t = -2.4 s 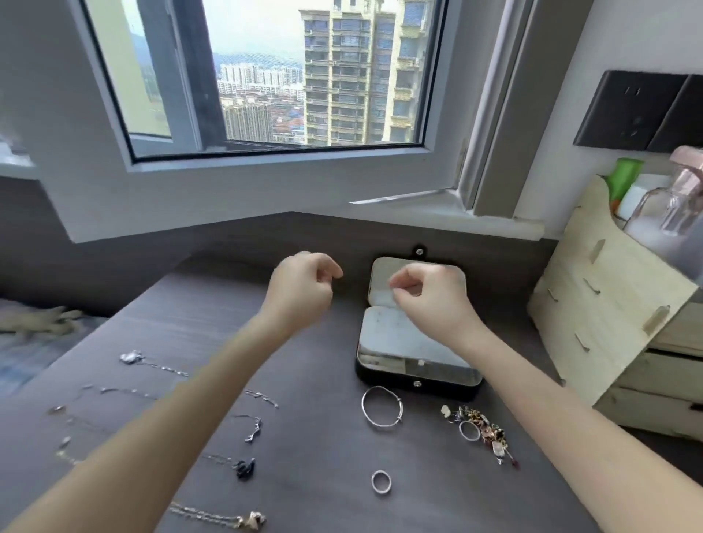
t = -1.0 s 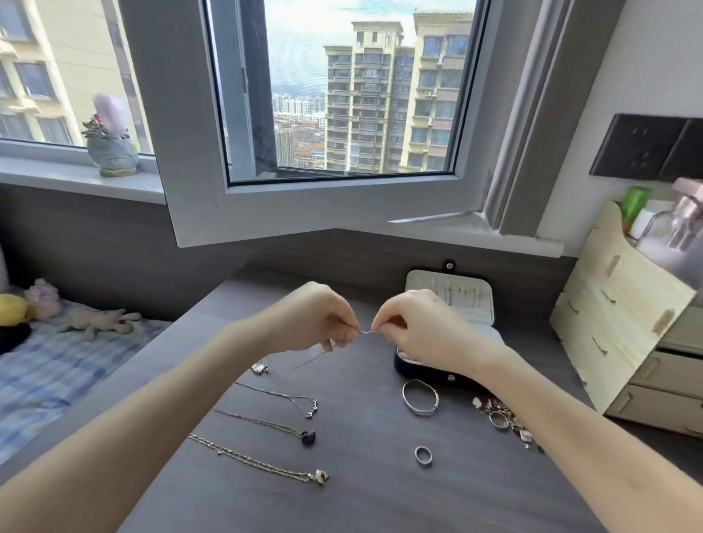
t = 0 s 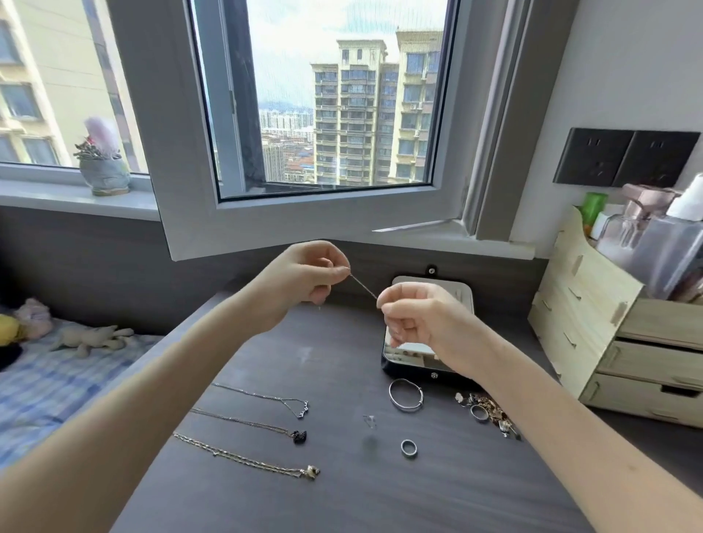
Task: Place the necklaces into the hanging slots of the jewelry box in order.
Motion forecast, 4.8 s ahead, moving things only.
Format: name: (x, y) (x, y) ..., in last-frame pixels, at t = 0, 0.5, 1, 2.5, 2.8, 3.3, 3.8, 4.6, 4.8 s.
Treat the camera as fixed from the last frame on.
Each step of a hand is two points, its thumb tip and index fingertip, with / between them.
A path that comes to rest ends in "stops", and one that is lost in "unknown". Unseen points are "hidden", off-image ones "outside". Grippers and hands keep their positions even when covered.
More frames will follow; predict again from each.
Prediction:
silver necklace with pale pendant: (376, 319) (379, 325) (408, 285) (415, 256) (409, 267) (406, 295) (406, 296) (412, 283) (413, 283)
left hand: (345, 274)/(347, 275) (335, 271)/(338, 272) (400, 314)/(406, 304) (385, 306)/(399, 305) (384, 308)/(399, 303) (385, 309)/(399, 304) (383, 310)/(397, 304) (384, 321)/(394, 317) (393, 304)/(402, 309)
right hand: (378, 317)/(377, 311) (397, 322)/(385, 324) (421, 202)/(408, 198) (417, 196)/(408, 192) (411, 235)/(402, 235) (414, 291)/(408, 277) (408, 263)/(410, 256) (419, 263)/(412, 256) (420, 262)/(412, 255)

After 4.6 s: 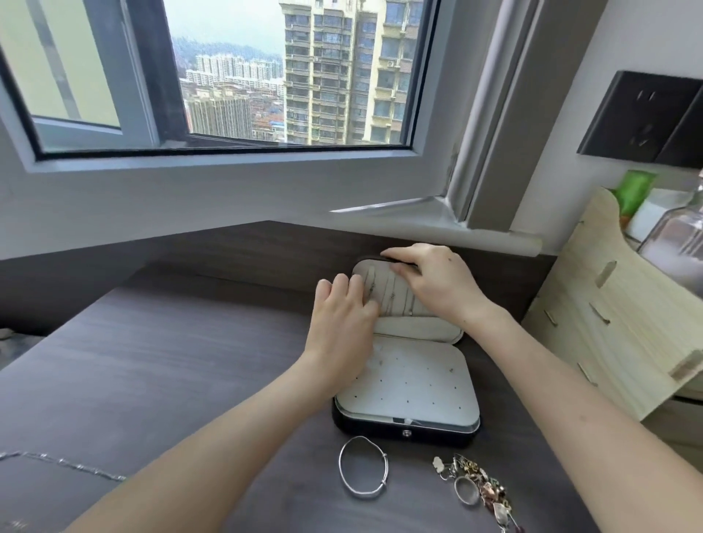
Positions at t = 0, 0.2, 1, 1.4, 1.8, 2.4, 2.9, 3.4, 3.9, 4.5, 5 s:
thin silver necklace with small charm: (66, 463) (66, 463) (66, 463) (66, 463) (66, 463) (174, 471) (226, 359) (323, 453) (451, 433) (409, 320) (433, 267)
left hand: (340, 341)/(354, 337) (354, 317)/(365, 325) (329, 309)/(358, 293) (278, 316)/(316, 307) (169, 414)/(196, 416) (211, 446)/(213, 451) (260, 415)/(262, 417) (290, 311)/(258, 329) (491, 328)/(493, 317) (453, 163)/(454, 181) (388, 235)/(401, 237)
right hand: (391, 261)/(382, 249) (392, 260)/(382, 247) (411, 256)/(392, 246) (386, 277)/(375, 272) (199, 472)/(235, 461) (201, 429)/(192, 435) (250, 276)/(202, 265) (452, 421)/(434, 413) (427, 411)/(421, 362) (404, 220)/(401, 245) (419, 161)/(422, 184)

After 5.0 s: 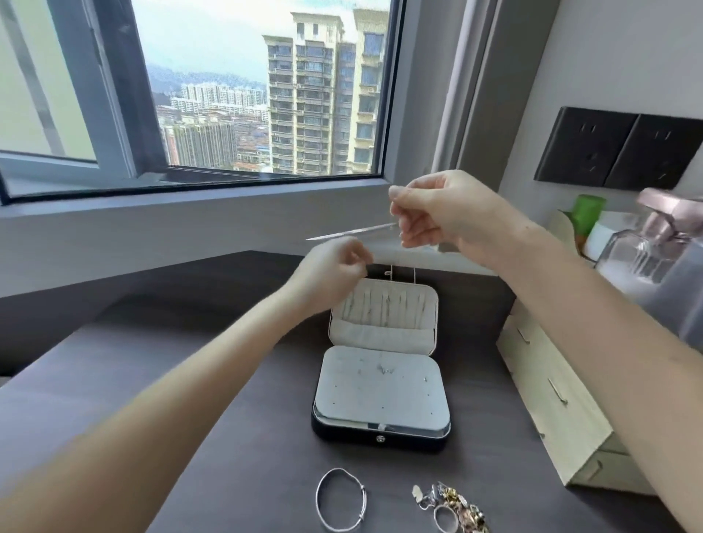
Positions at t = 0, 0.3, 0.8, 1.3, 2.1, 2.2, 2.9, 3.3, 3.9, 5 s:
thin silver necklace with small charm: (399, 295) (400, 281) (423, 277) (434, 273) (430, 275) (431, 279) (421, 309) (419, 310) (420, 312) (415, 324)
left hand: (361, 262)/(374, 263) (368, 317)/(388, 311) (403, 339)/(398, 341) (402, 343)/(402, 339) (401, 344)/(400, 339) (401, 344)/(400, 340) (400, 342)/(402, 341) (399, 342)/(401, 342) (400, 342)/(402, 340) (186, 398)/(203, 400)
right hand: (384, 193)/(387, 215) (404, 180)/(407, 200) (425, 183)/(426, 200) (432, 178)/(434, 194) (431, 182)/(432, 201) (431, 193)/(434, 212) (421, 288)/(426, 290) (425, 291)/(442, 294) (414, 299)/(429, 281) outside/(201, 523)

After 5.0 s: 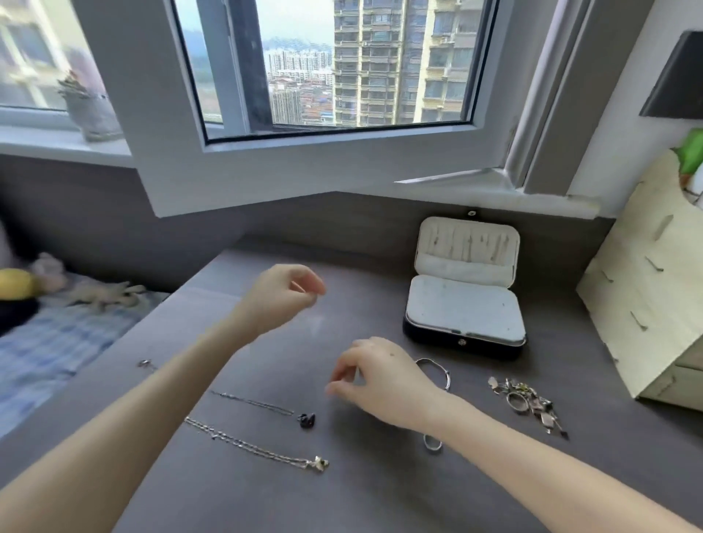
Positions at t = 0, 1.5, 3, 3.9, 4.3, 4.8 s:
necklace with black pendant: (247, 401) (379, 279) (537, 337) (495, 185) (482, 190) (476, 202)
left hand: (313, 294)/(327, 295) (323, 313)/(328, 326) (525, 193)/(558, 177) (434, 266)/(451, 260) (450, 266)/(452, 273) (444, 272)/(453, 273)
right hand: (321, 378)/(329, 374) (425, 224)/(405, 249) (519, 238)/(527, 254) (510, 87)/(512, 101) (492, 95)/(490, 107) (483, 128)/(482, 138)

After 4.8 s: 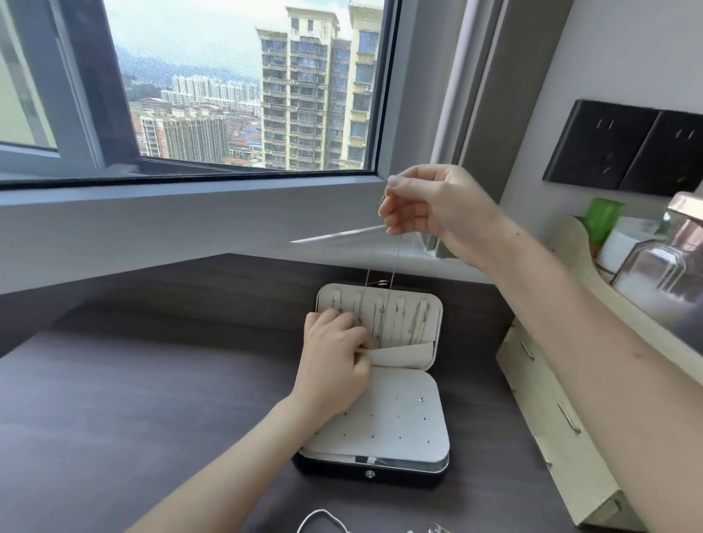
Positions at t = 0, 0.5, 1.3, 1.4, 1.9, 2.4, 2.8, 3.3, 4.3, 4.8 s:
necklace with black pendant: (380, 280) (377, 319) stops
left hand: (352, 357)/(363, 357) (352, 342)/(363, 346) (365, 302)/(355, 314) (367, 307)/(356, 317) (364, 317)/(360, 321) (265, 356)/(277, 362) outside/(114, 529) outside outside (101, 492)/outside
right hand: (385, 185)/(384, 197) (375, 279)/(373, 291) (394, 291)/(392, 309) (395, 291)/(392, 306) (392, 306)/(388, 306) (267, 489)/(279, 488) outside outside unknown

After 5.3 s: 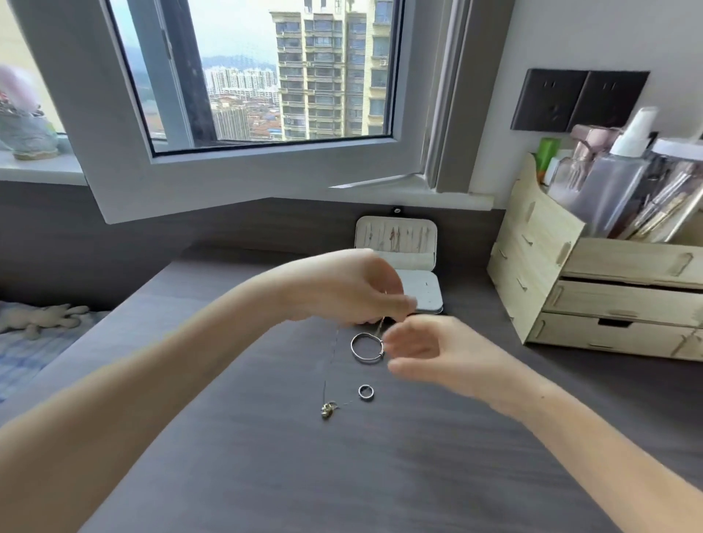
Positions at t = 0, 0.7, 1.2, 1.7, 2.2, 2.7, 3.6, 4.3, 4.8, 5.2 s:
gold necklace with chunky pendant: (346, 357) (411, 252) (419, 193) (412, 200) (412, 234) stops
silver bangle: (367, 347) (367, 347) (367, 347) (367, 347) (367, 347) (367, 347) (367, 347) (367, 347) (364, 350) (394, 337)
left hand: (419, 300)/(393, 326) (411, 90)/(409, 127) (368, 246)/(384, 241) (393, 260)/(391, 266) (392, 260)/(389, 265) (390, 260)/(388, 264) (390, 261)/(388, 264) (386, 260)/(392, 258) (369, 299)/(363, 293) (363, 303)/(357, 302)
right hand: (386, 365)/(378, 344) (405, 171)/(405, 184) (424, 117)/(420, 123) (419, 133)/(414, 137) (414, 202)/(410, 210) (412, 211)/(418, 218) (412, 228)/(421, 230) (412, 234)/(412, 240) (374, 365)/(379, 367) (405, 320)/(405, 330)

